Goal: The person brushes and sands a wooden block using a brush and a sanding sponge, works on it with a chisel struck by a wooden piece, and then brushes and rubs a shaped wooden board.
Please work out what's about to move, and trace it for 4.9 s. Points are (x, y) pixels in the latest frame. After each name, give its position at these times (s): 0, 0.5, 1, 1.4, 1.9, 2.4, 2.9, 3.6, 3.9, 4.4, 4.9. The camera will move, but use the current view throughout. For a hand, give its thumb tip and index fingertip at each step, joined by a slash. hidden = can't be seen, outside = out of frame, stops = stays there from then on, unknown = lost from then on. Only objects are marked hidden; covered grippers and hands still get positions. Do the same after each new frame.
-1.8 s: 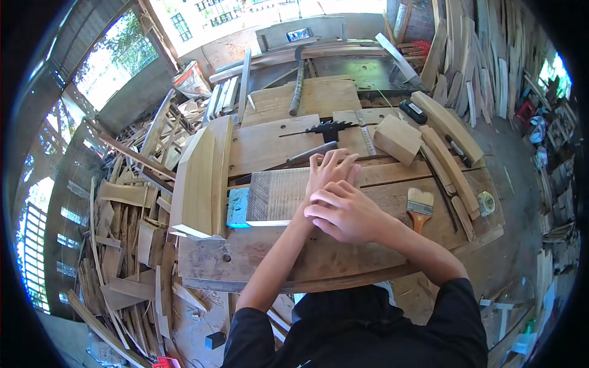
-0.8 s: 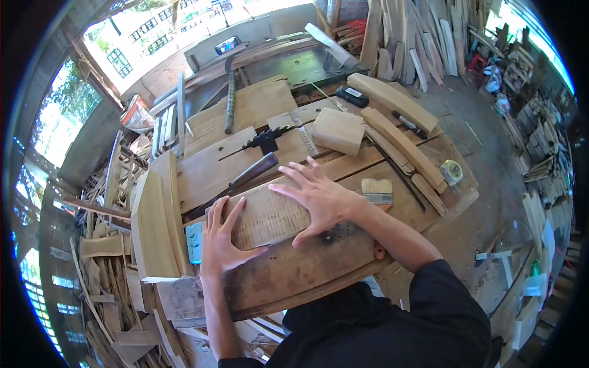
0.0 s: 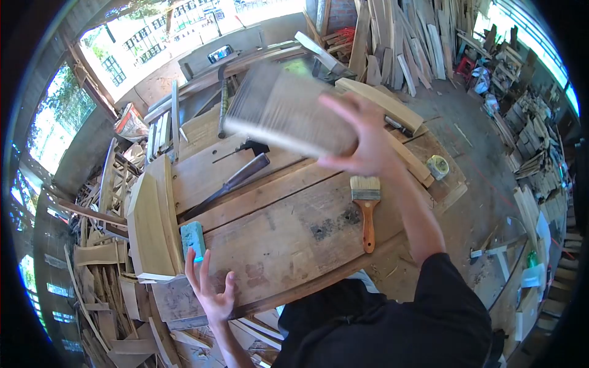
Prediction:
rectangular wooden block with saw marks: (290, 112) (392, 98) (381, 100) (394, 106) stops
pale tapered wooden board: (148, 225) (148, 225) (148, 225) (141, 233) (263, 239) (264, 222) (275, 215) (268, 206) (267, 209) (269, 211) (261, 208)
paintbrush with orange handle: (367, 208) (367, 208) (367, 208) (367, 208) (367, 208) (367, 208) (367, 208) (350, 164) (253, 178) (254, 202) (294, 174)
left hand: (234, 275)/(208, 254) (226, 281)/(211, 269) (152, 262)/(124, 267) (119, 274)/(111, 271) (208, 241)/(209, 232) (232, 241)/(223, 229) (258, 250)/(250, 238) (252, 237)/(245, 220) (248, 228)/(237, 199) (224, 203)/(229, 196) (250, 250)/(235, 195)
right hand: (325, 160)/(325, 100) (388, 112)/(395, 85) (361, 114)/(365, 81) (308, 187)/(298, 144) (303, 245)/(267, 208) (296, 234)/(270, 195) (345, 233)/(345, 192) (358, 176)/(345, 163) (253, 194)/(248, 174) (251, 197)/(251, 199) (274, 169)/(284, 171)

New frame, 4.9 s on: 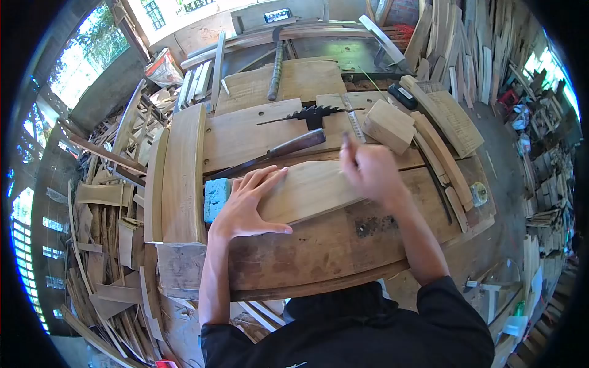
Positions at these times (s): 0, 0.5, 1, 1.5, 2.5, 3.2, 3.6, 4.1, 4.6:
paintbrush with orange handle: (353, 161) (317, 180) (328, 174) (348, 152) (385, 159) (298, 183) (332, 156) (278, 183) (351, 158)
left hand: (287, 233)/(284, 168) (294, 225)/(287, 164) (279, 237)/(271, 166) (279, 238)/(269, 165) (273, 238)/(262, 167) (280, 232)/(250, 199) stops
right hand: (341, 152)/(348, 157) (314, 182)/(313, 179) (324, 177)/(330, 168) (340, 148)/(346, 153) (378, 153)/(379, 151) (293, 186)/(293, 180) (320, 149)/(328, 147) (274, 192)/(278, 187) (345, 156)/(352, 152)

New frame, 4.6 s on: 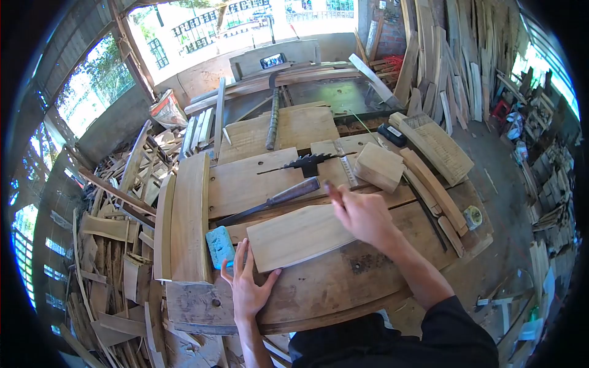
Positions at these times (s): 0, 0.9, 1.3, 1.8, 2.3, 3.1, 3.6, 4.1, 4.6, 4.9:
paintbrush with orange handle: (342, 202) (365, 196) (281, 237) (318, 190) (269, 229) (283, 236) (340, 215) (290, 213) (299, 212) (348, 186)
right hand: (336, 202)/(342, 197) (362, 195)/(368, 190) (277, 246)/(279, 235) (312, 194)/(319, 190) (258, 234)/(261, 228) (282, 245)/(285, 232) (336, 211)/(337, 210) (291, 220)/(296, 210) (292, 216)/(294, 216) (342, 189)/(346, 185)

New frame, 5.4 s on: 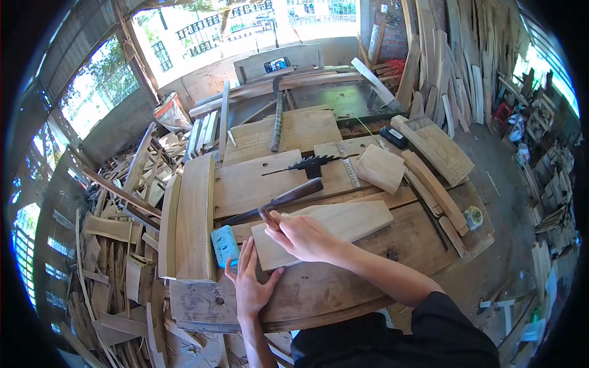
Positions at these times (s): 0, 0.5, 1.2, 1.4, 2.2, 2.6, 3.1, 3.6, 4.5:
paintbrush with orange handle: (277, 224) (356, 190) (324, 224) (372, 201) (292, 237) (356, 192) (255, 232) (344, 194) (325, 222)
right hand: (271, 230)/(276, 224) (352, 189)/(359, 189) (323, 224)/(323, 222) (369, 196)/(372, 192) (289, 241)/(289, 234) (351, 199)/(357, 193) (254, 240)/(256, 225) (339, 190)/(343, 186) (323, 222)/(323, 216)

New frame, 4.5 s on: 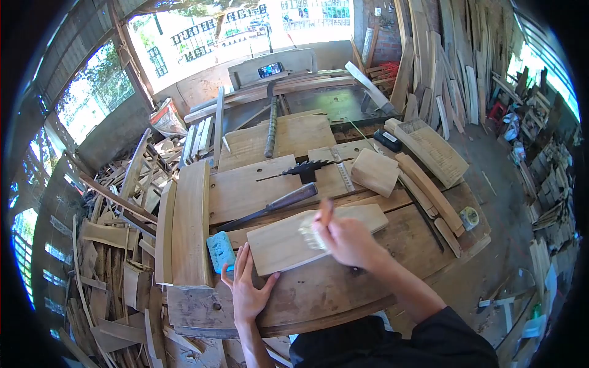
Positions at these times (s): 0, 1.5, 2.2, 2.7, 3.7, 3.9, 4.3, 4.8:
paintbrush with orange handle: (319, 226) (296, 225) (358, 202) (255, 237) (245, 235) (293, 226) (349, 205) (277, 259)
right hand: (318, 227)/(317, 220) (294, 233)/(297, 219) (354, 201)/(359, 196) (253, 245)/(252, 233) (245, 241)/(249, 233) (290, 227)/(293, 223) (346, 204)/(352, 193) (271, 266)/(276, 259)

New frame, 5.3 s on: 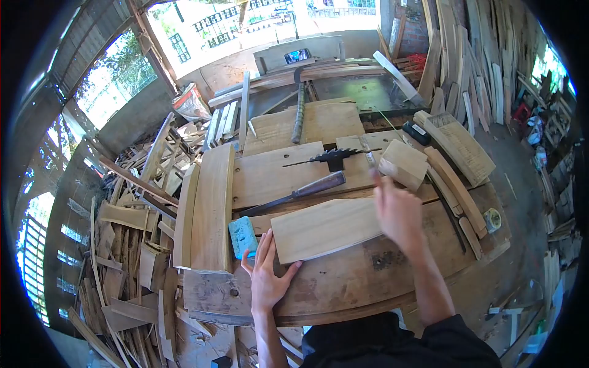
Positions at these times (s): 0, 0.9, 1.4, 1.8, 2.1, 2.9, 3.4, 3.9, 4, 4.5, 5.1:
paintbrush with orange handle: (381, 192) (390, 191) (276, 247) (303, 245) (292, 246) (267, 227) (397, 202) (361, 213) (365, 203) (276, 217) (318, 226)
left hand: (299, 263)/(275, 234) (299, 263)/(272, 233) (289, 267)/(276, 235) (314, 274)/(290, 243) (300, 239)/(295, 236) (256, 210)/(257, 214) (412, 201)/(407, 181) (372, 213)/(365, 197) (371, 205)/(366, 196) (286, 204)/(281, 207) (307, 211)/(310, 216)
right hand: (378, 191)/(383, 180) (386, 187)/(389, 171) (275, 260)/(278, 244) (297, 264)/(295, 250) (332, 264)/(320, 224) (372, 240)/(381, 202) (385, 232)/(388, 209) (372, 240)/(378, 203) (381, 237)/(388, 201) (375, 240)/(382, 204) (379, 237)/(386, 201)

